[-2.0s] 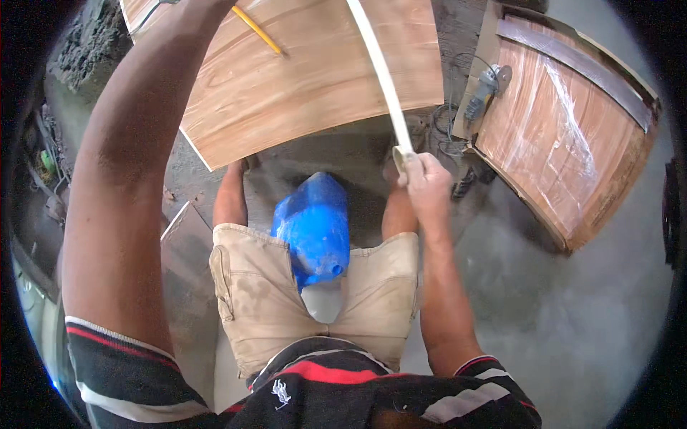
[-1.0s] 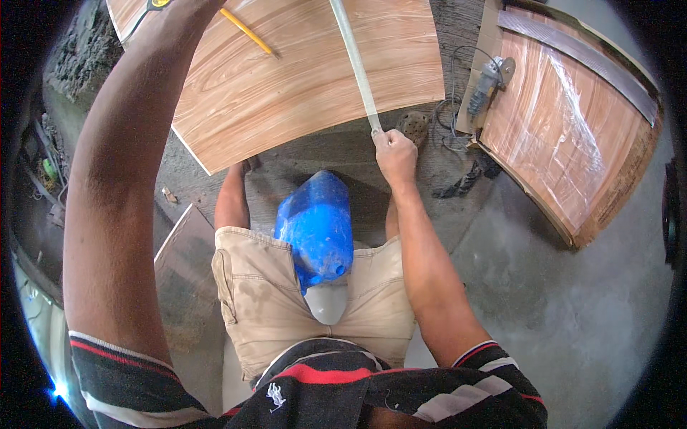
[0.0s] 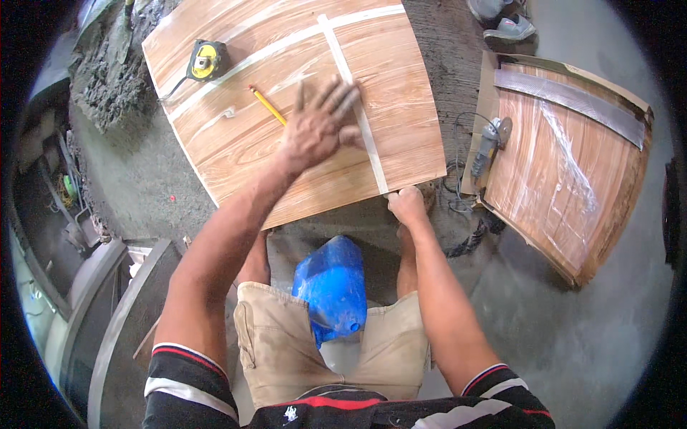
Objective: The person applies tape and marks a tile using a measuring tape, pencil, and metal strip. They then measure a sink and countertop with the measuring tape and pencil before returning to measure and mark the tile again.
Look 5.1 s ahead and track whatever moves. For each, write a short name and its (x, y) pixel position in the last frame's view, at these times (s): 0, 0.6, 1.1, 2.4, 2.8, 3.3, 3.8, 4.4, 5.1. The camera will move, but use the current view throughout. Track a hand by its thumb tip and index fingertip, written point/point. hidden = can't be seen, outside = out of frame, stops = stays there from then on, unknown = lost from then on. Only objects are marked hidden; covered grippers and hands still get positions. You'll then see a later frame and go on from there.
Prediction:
roll of masking tape: (392, 196) (388, 199) (384, 211) (380, 215) (390, 216) (451, 205) (488, 200) (474, 204) (474, 204)
left hand: (361, 132)/(359, 92) (335, 57)/(322, 29) (382, 194)/(379, 185) (341, 198)/(348, 199) (335, 193)/(346, 193) (368, 189)/(379, 188) (390, 218)/(386, 216) (352, 83)/(341, 51) (237, 62)/(202, 39)
right hand: (391, 194)/(393, 196) (384, 196)/(389, 194) (384, 199)/(384, 204) (381, 191)/(385, 206) (351, 195)/(346, 201) (451, 209)/(453, 211) (465, 192)/(467, 190) (435, 163)/(422, 162) (405, 158)/(409, 157)

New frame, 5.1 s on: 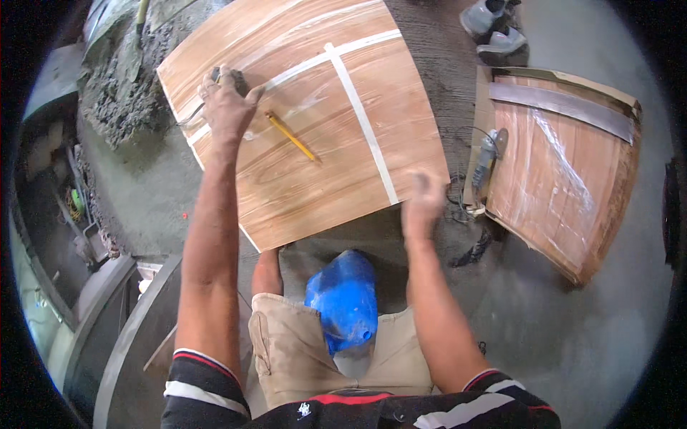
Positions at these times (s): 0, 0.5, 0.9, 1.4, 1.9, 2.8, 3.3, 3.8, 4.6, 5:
yellow pencil: (292, 136) (296, 141) (378, 201) (480, 170) (465, 161) (429, 182) (428, 183) (429, 184) (532, 171) (496, 149)
yellow and black tape measure: (230, 84) (228, 114) (358, 241) (365, 226) (346, 226) (344, 226) (345, 226) (345, 226) (338, 183) (281, 84)
left hand: (263, 83)/(230, 60) (229, 111)/(232, 97) (358, 247)/(365, 226) (377, 240)/(371, 212) (358, 235)/(350, 211) (354, 235)/(350, 213) (354, 236)/(349, 211) (351, 235)/(349, 215) (344, 193)/(343, 170) (294, 95)/(292, 80)
right hand: (418, 175)/(421, 173) (313, 155)/(318, 145) (385, 221)/(383, 225) (464, 185)/(461, 186) (461, 172)/(458, 173) (407, 190)/(410, 186) (407, 190)/(411, 188) (408, 190)/(409, 187) (520, 149)/(517, 144) (482, 132)/(479, 129)

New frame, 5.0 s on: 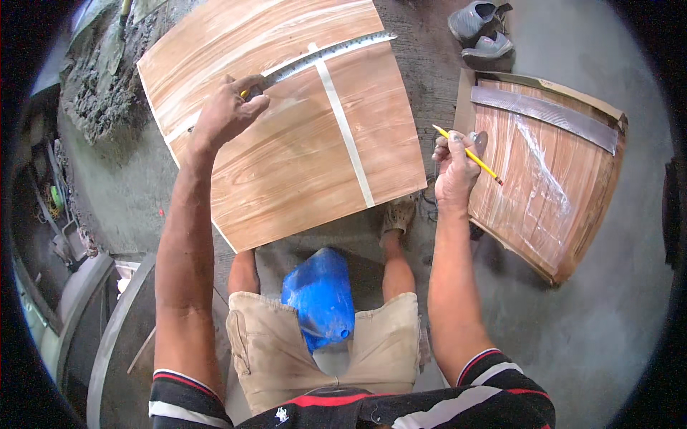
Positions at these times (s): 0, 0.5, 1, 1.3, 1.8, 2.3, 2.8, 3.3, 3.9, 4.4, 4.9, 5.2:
yellow pencil: (468, 153) (423, 91) (355, 27) (353, 28) (354, 28) (358, 29) (473, 131) (446, 215) (499, 249) (482, 330) (459, 347) (492, 318)
yellow and black tape measure: (250, 89) (250, 88) (254, 86) (254, 87) (252, 86) (252, 86) (239, 109) (219, 41) (211, 51) stops
left hand: (263, 99)/(262, 82) (255, 95)/(257, 84) (257, 96)/(260, 87) (260, 97)/(259, 84) (259, 96)/(258, 85) (261, 96)/(259, 85) (259, 105)/(229, 81) (243, 53)/(204, 25) (258, 349)/(233, 335) (297, 295)/(273, 261) (218, 297)/(201, 277) (236, 322)/(220, 304)
right hand: (454, 136)/(451, 133) (393, 84)/(393, 79) (330, 41)/(334, 44) (325, 43)/(331, 46) (327, 43)/(331, 46) (329, 39)/(333, 42) (458, 129)/(452, 124) (442, 224)/(435, 224) (506, 259)/(502, 259) (484, 338)/(482, 336) (462, 357)/(461, 355) (488, 327)/(486, 325)

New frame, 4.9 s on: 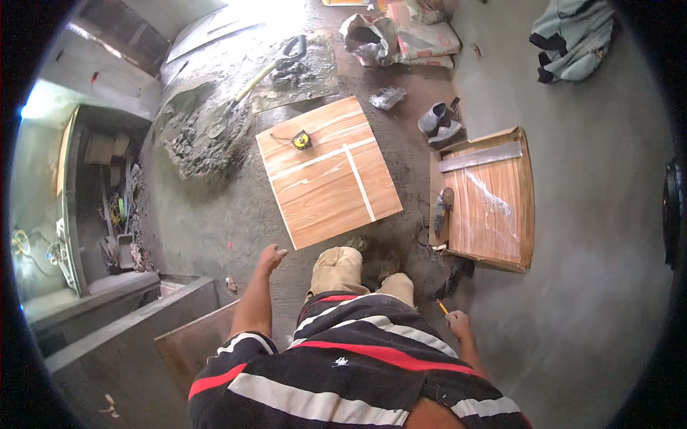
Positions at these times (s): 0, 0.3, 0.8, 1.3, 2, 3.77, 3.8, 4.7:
yellow pencil: (443, 309) (457, 275) (451, 274) (446, 272) (443, 252) (447, 336) (448, 339) hidden
left hand: (288, 252)/(278, 246) (293, 272)/(282, 268) (306, 310)/(297, 308) (298, 300)/(288, 296) (304, 305)/(295, 303) (347, 246)/(340, 235) (351, 248)/(343, 236) (403, 220)/(399, 210)
right hand: (448, 316)/(447, 318) (456, 282)/(457, 285) (462, 270)/(466, 270) (454, 277)/(457, 278) (451, 258)/(453, 263) (442, 339)/(439, 342) (442, 343)/(438, 346) (384, 363)/(380, 364)

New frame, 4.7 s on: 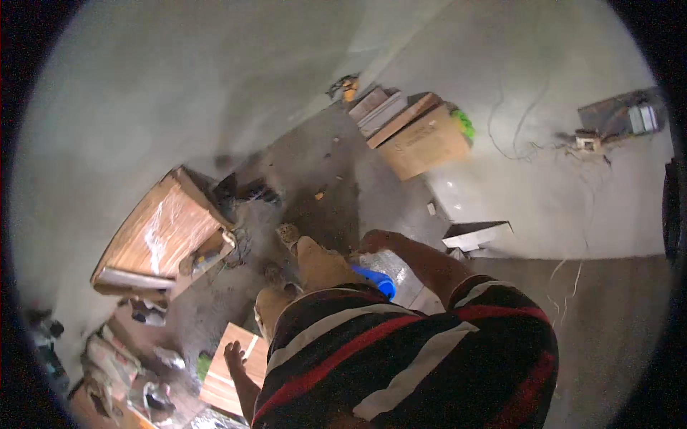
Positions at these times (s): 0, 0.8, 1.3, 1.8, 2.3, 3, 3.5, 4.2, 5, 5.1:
yellow pencil: hidden (347, 209) (288, 170) (190, 252) (125, 279) (115, 270) (112, 285) (107, 320) (185, 411) (187, 413)
long ribbed metal strip: (135, 280) (135, 280) (135, 280) (135, 280) (135, 280) (141, 283) (150, 290) (157, 344) (221, 362) (216, 359)
left hand: (236, 341)/(232, 340) (257, 342)/(252, 345) (340, 337)/(339, 340) (313, 379)/(314, 379) (348, 351)/(356, 350) (309, 347)/(318, 347) (301, 348)/(310, 348) (236, 377)/(239, 368) (283, 347)/(294, 342) (269, 336)/(279, 332)
right hand: (362, 253)/(366, 250) (355, 212)/(360, 207) (293, 178)/(299, 173) (196, 259)/(199, 248) (131, 276)/(123, 273) (110, 266)/(110, 271) (123, 273)/(118, 273) (119, 320)/(109, 316) (183, 406)/(180, 403) (187, 404)/(185, 401)

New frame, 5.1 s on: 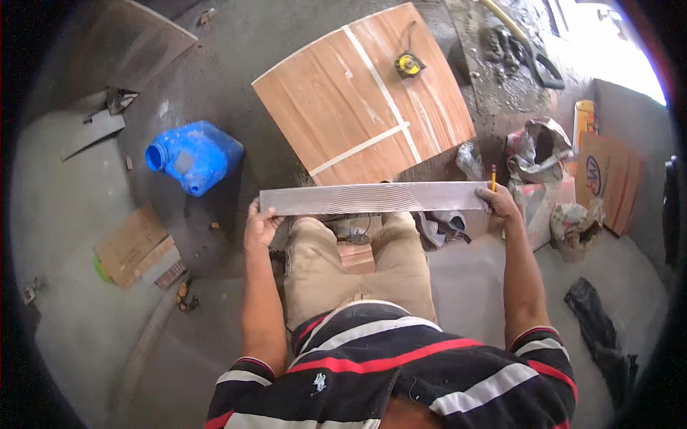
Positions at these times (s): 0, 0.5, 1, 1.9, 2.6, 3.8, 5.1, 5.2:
yellow pencil: (494, 179) (475, 132) (478, 131) (468, 116) (464, 102) (457, 73) (360, 216) (358, 216)
yellow and black tape measure: (408, 65) (408, 65) (408, 65) (408, 65) (408, 65) (408, 65) (336, 228) (333, 225)
long ribbed metal strip: (375, 198) (386, 174) (392, 179) (382, 159) (364, 123) (370, 85) (377, 86) (377, 86)
left hand: (270, 208)/(262, 195) (311, 200)/(306, 195) (316, 203)/(314, 202) (312, 187)/(309, 182) (282, 139)/(275, 133) (298, 80)/(289, 73) (334, 229)/(332, 217) (338, 230)/(332, 213)
right hand: (474, 191)/(475, 192) (465, 137)/(465, 136) (469, 134)/(470, 139) (461, 120)/(464, 122) (454, 105)/(457, 111) (440, 78)/(455, 70) (353, 214)/(351, 225) (352, 215)/(349, 223)

